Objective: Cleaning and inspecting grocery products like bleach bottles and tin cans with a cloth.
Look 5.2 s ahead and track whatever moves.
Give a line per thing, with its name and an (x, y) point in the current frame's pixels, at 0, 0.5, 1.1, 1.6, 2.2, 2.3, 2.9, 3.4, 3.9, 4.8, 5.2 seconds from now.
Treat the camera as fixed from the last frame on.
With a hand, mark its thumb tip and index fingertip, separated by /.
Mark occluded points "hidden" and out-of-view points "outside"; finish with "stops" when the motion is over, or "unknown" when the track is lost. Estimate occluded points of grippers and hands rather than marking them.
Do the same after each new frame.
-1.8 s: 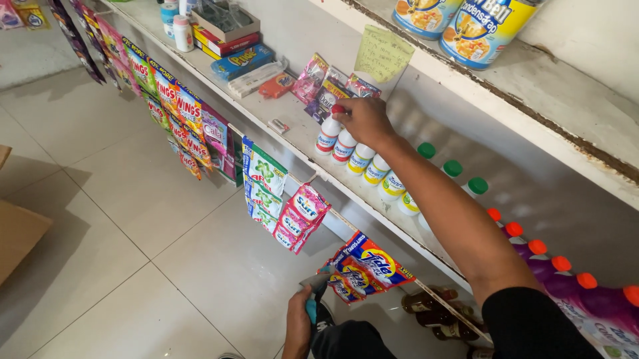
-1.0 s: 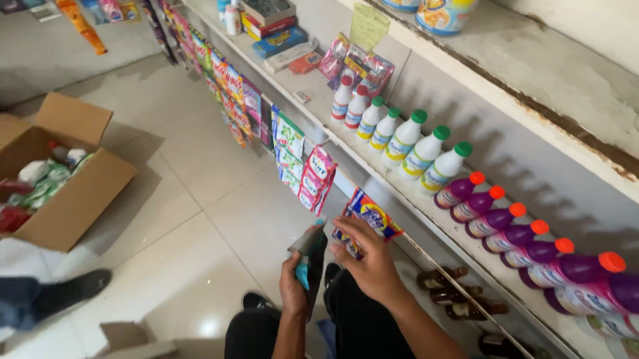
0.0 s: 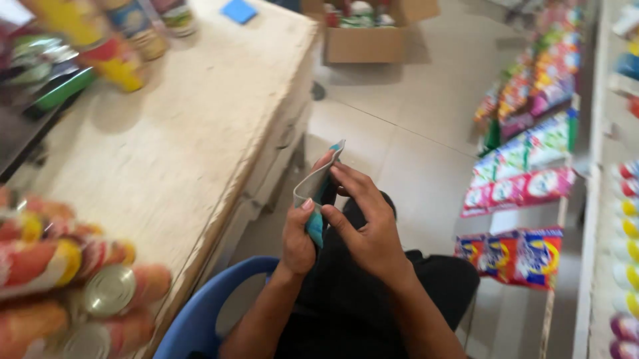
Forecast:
blue and grey cloth: (319, 194) (236, 214) (202, 193) (181, 184) (207, 202) (195, 198) (186, 187) (189, 190) (194, 187) (193, 176) (228, 188)
dark Alpine milk can: (177, 15) (177, 15) (177, 15) (177, 15) outside outside (63, 69) stops
blue and cream Angel milk can: (138, 28) (138, 28) (138, 28) (138, 28) (138, 28) (138, 28) (138, 28) (138, 28) (137, 19) (158, 46) (158, 46)
stacked red and yellow Alaska cans: (95, 42) (95, 42) (95, 42) (95, 42) (95, 42) (95, 42) (95, 42) (95, 42) outside outside outside
left hand: (312, 202)/(328, 154) (233, 221)/(239, 207) (201, 192)/(212, 174) (157, 184)/(175, 164) (187, 210)/(203, 182) (177, 206)/(195, 173) (168, 196)/(186, 162) (176, 201)/(192, 165) (177, 197)/(194, 166) (176, 185)/(193, 152) (210, 206)/(224, 198)
right hand: (322, 208)/(332, 168) (214, 238)/(199, 192) (195, 235)/(176, 198) (187, 142)/(186, 100) (159, 2)/outside (159, 0)/outside (121, 113)/(83, 42) (119, 9)/outside (126, 29)/outside (99, 29)/outside (94, 28)/outside

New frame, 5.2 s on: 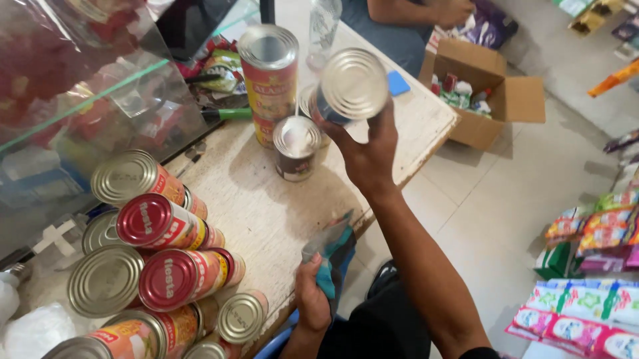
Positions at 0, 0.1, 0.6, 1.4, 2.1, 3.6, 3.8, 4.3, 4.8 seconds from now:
blue and grey cloth: (332, 256) (329, 259) outside outside outside outside outside outside outside
blue Angel milk can: (349, 92) (378, 160) outside outside outside outside outside outside outside
left hand: (312, 267)/(324, 263) (310, 271)/(320, 261) outside outside outside outside outside outside outside
right hand: (323, 130)/(363, 84) (350, 195)/(397, 147) outside outside outside outside outside outside outside

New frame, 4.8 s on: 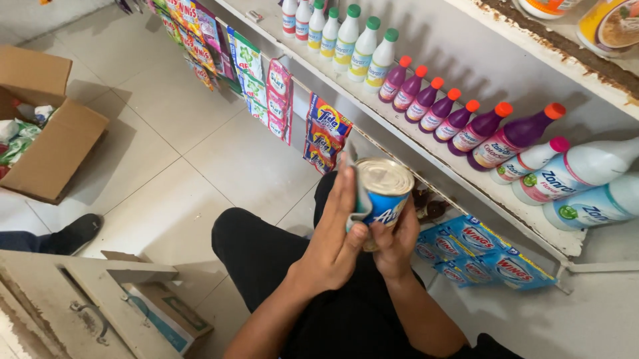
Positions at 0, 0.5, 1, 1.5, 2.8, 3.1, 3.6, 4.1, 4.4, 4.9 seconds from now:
blue and grey cloth: (356, 194) (364, 191) (361, 191) (361, 185) (361, 192) (370, 188) (360, 189) (363, 190) (360, 200) (364, 193)
blue Angel milk can: (382, 197) (391, 192) (387, 190) (386, 198) (388, 193) (397, 190) (387, 193) (391, 193) stops
left hand: (363, 226)/(353, 167) (369, 225)/(359, 164) (361, 224)/(354, 163) (359, 218)/(352, 164) (369, 216)/(354, 163) (373, 221)/(363, 166) (365, 217)/(353, 163) stops
right hand: (370, 223)/(394, 179) (379, 218)/(397, 179) (372, 219)/(397, 180) (373, 223)/(392, 182) (376, 216)/(405, 177) (383, 213)/(409, 177) (375, 216)/(402, 176) (382, 215)/(406, 176) (387, 218)/(410, 179) (387, 221)/(407, 181)

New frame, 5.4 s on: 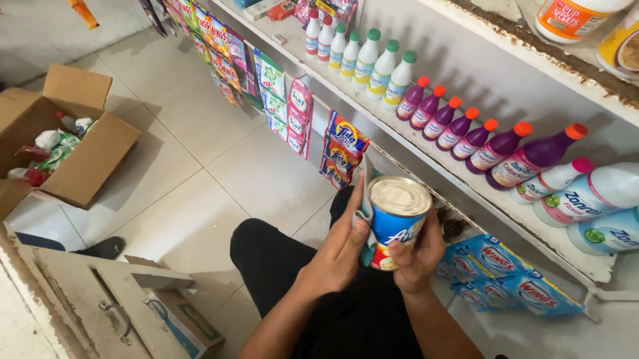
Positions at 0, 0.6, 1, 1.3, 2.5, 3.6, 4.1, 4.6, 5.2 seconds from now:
blue Angel milk can: (395, 217) (389, 215) (390, 213) (392, 212) (389, 212) (383, 207) (381, 207) (391, 203) (378, 206)
left hand: (364, 224)/(364, 174) (369, 240)/(356, 173) (374, 246)/(358, 174) (376, 244)/(360, 174) (367, 228)/(356, 172) (358, 207)/(356, 167) (368, 213)/(349, 168) (384, 224)/(363, 174) (354, 211)/(351, 163)
right hand: (385, 242)/(415, 194) (382, 240)/(408, 191) (378, 238)/(404, 192) (378, 236)/(402, 194) (378, 238)/(400, 194) (382, 227)/(388, 193) (393, 220)/(389, 190) (389, 220)/(388, 185) (371, 236)/(389, 192)

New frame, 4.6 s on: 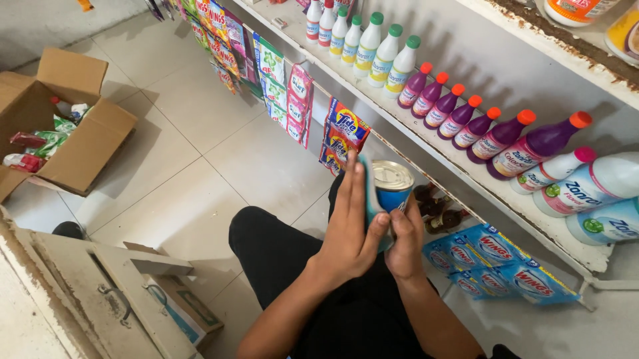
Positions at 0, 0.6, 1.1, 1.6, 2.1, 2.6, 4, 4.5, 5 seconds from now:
blue and grey cloth: (370, 197) (357, 201) (361, 166) (360, 207) (373, 198) (364, 215) (357, 210) (350, 208) (349, 203)
blue Angel milk can: (392, 194) (380, 197) (357, 204) (384, 191) (394, 186) (384, 197) (368, 195) (368, 206) (363, 198)
left hand: (386, 215)/(365, 164) (355, 202)/(352, 153) (314, 186)/(354, 170) (358, 204)/(353, 154) (379, 207)/(361, 155) (359, 199)/(362, 157) (365, 205)/(343, 151) (347, 194)/(350, 152) (344, 191)/(341, 149)
right hand: (390, 211)/(390, 176) (372, 227)/(391, 183) (347, 242)/(375, 185) (377, 219)/(397, 181) (385, 217)/(404, 182) (377, 234)/(399, 191) (364, 232)/(378, 190) (377, 230)/(380, 190) (361, 228)/(388, 184)

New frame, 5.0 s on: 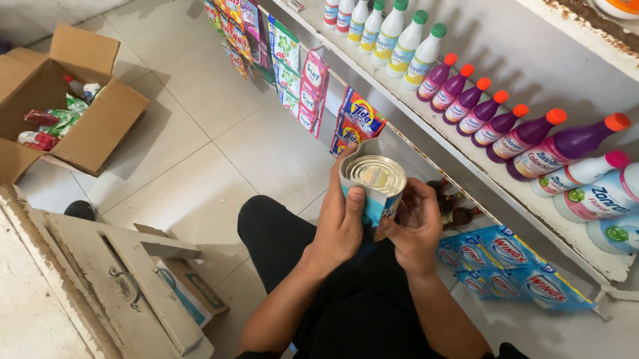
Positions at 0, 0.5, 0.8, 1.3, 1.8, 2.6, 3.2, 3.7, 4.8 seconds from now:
blue and grey cloth: (363, 199) (370, 213) (361, 204) (370, 214) (362, 212) (366, 207) (357, 204) stops
left hand: (359, 187)/(356, 142) (382, 207)/(366, 152) (376, 201)/(344, 143) (363, 201)/(367, 155) (352, 194)/(347, 146) (371, 193)/(354, 143) (357, 183)/(357, 141) (354, 182)/(357, 138) (353, 185)/(345, 142)
right hand: (373, 225)/(402, 180) (404, 217)/(401, 183) (369, 235)/(379, 182) (375, 231)/(390, 179) (367, 244)/(387, 184) (379, 233)/(390, 186) (387, 235)/(385, 187) (382, 238)/(384, 189) (362, 238)/(377, 189)

